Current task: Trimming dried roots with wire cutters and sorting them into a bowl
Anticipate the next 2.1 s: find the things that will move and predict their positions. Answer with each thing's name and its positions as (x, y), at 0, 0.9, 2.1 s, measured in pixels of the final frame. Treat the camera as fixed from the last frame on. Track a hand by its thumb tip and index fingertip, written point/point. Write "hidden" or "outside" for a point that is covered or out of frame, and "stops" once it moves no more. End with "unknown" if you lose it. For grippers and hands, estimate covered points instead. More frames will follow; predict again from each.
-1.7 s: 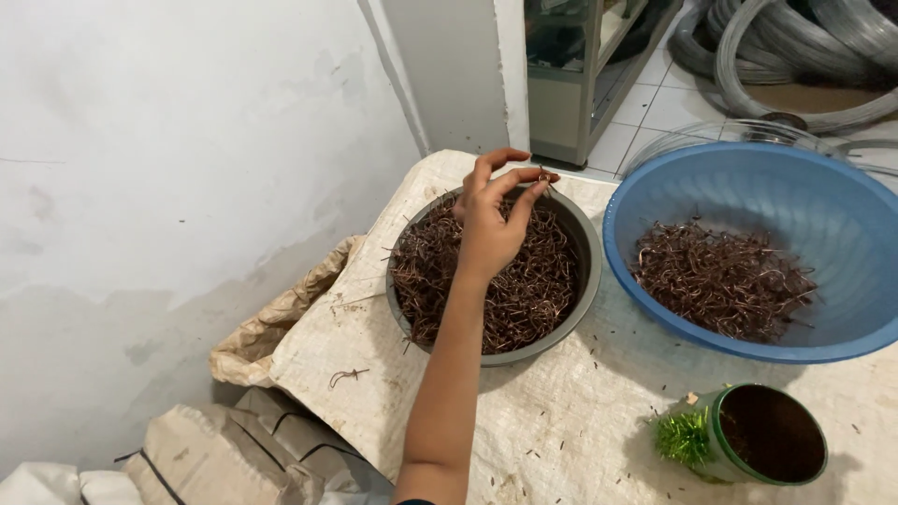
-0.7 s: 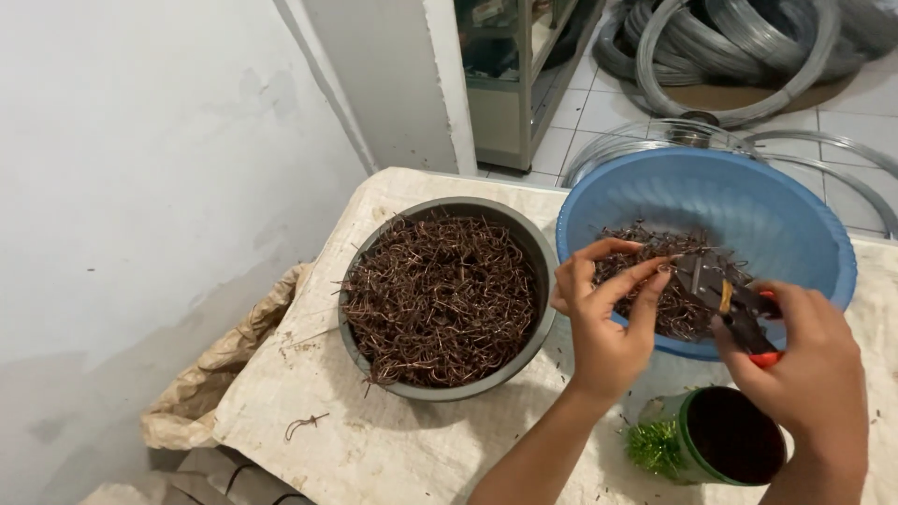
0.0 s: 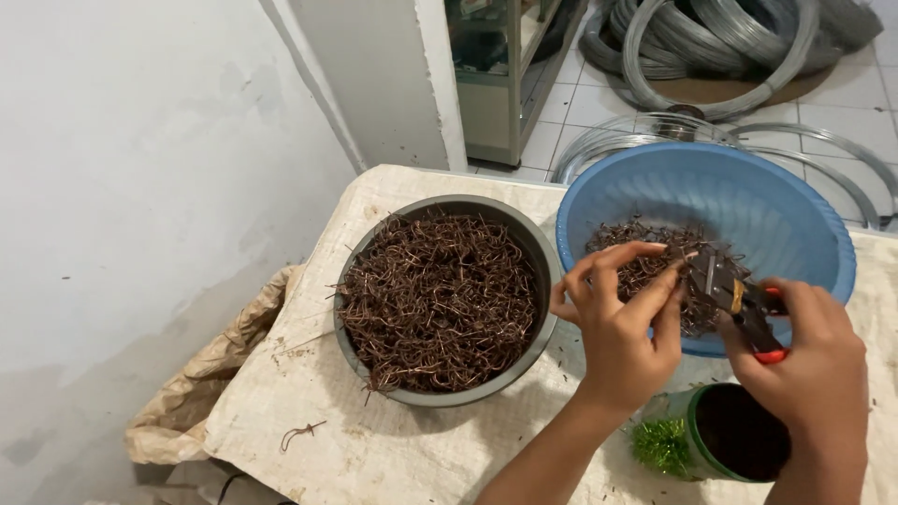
wire cutters with red and black handles: (737, 296) (759, 280) (771, 259)
dried brown root piece: (686, 264) (692, 295) (651, 281)
left hand: (672, 286)/(684, 274) (704, 310)/(701, 300) (659, 296)/(656, 290)
right hand: (728, 327)/(761, 293) (754, 306)/(789, 284) (775, 297)/(818, 257)

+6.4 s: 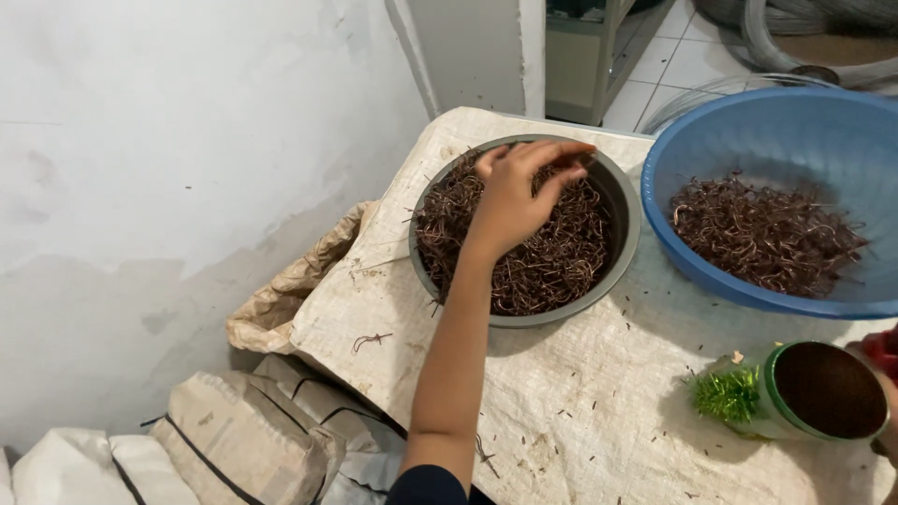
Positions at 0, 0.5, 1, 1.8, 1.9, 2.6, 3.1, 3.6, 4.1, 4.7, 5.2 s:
wire cutters with red and black handles: hidden outside (888, 276) (867, 261) (864, 262) (836, 243) (839, 255) (846, 273) (866, 256) (864, 260) (880, 262)
dried brown root piece: (582, 164) (764, 260) (803, 260) (793, 253) (793, 254) (778, 240) (786, 251) (791, 261) (782, 252) (779, 246) (770, 240)
left hand: (584, 170)/(585, 146) (748, 263)/(751, 248) (784, 263)/(784, 249) (775, 259)/(776, 245) (776, 259)/(778, 242) (766, 241)/(766, 228) (765, 254)/(772, 238) (773, 264)/(781, 245) (767, 253)/(768, 240) (765, 249)/(761, 234) (758, 244)/(754, 228)

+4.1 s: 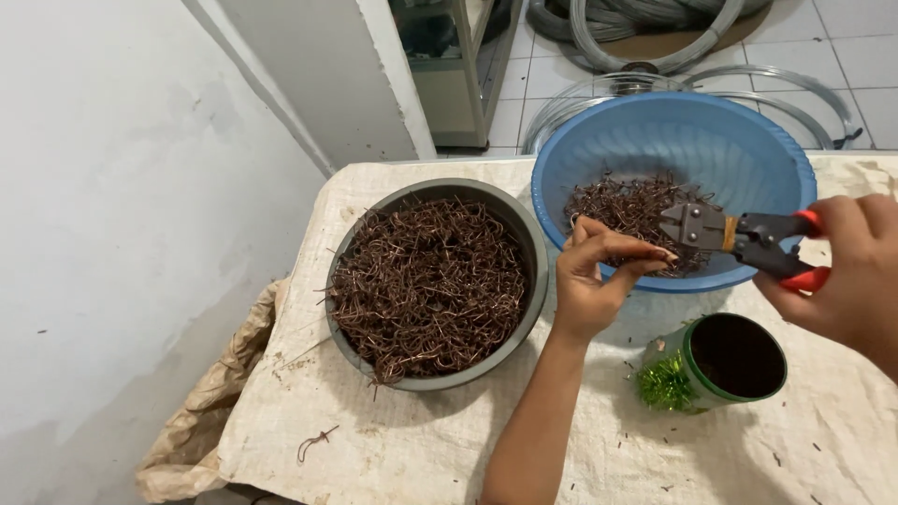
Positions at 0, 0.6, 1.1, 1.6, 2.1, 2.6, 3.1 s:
wire cutters with red and black handles: (730, 233) (729, 236) (741, 235) (728, 235) (729, 244) (716, 250) (722, 238)
right hand: (771, 269)/(811, 229) (764, 283)/(777, 230) (767, 282)/(774, 230) (760, 279)/(774, 223) (760, 285)/(764, 247) (748, 298)/(753, 258) (749, 282)/(770, 227)

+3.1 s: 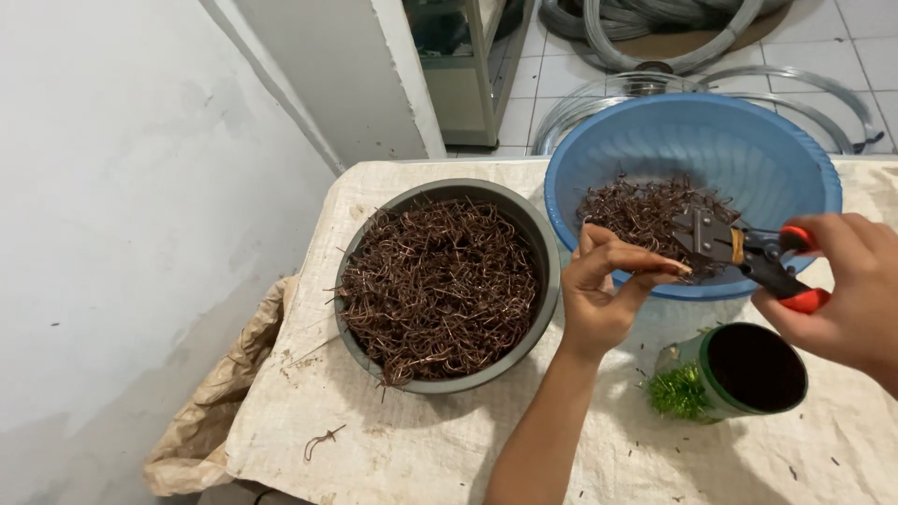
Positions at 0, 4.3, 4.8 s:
dried brown root piece: hidden (490, 195) (475, 179)
left hand: (671, 272)/(669, 266) (488, 196)/(482, 194) (465, 176)/(466, 172)

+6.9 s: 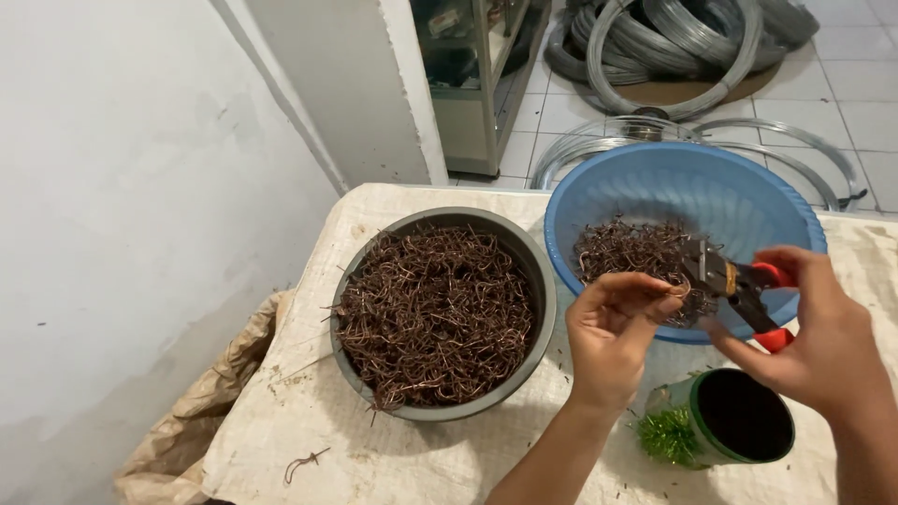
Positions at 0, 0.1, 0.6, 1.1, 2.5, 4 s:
dried brown root piece: (678, 290) (673, 290) (695, 305) (702, 310) (673, 299) hidden
left hand: (678, 305)/(658, 286) (674, 304)/(654, 284) (690, 316)/(673, 302) (699, 326)/(681, 314) (670, 308)/(654, 305) (614, 281)/(605, 260)
right hand: (714, 335)/(762, 262) (715, 339)/(757, 263) (742, 316)/(750, 265) (733, 318)/(756, 262) (722, 305)/(747, 295) unknown

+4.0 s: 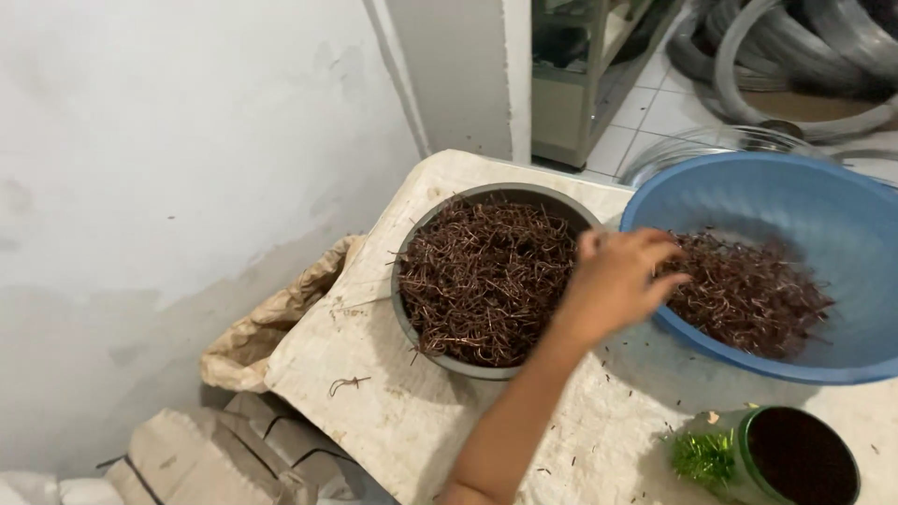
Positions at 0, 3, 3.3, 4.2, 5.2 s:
wire cutters with red and black handles: hidden hidden outside (824, 305) (846, 332)
dried brown root piece: hidden (714, 266) (737, 286) (737, 253) (751, 279)
left hand: (684, 280)/(680, 259) (704, 280)/(715, 259) (728, 298)/(734, 278) (702, 262)/(741, 259) (730, 281)/(753, 300)

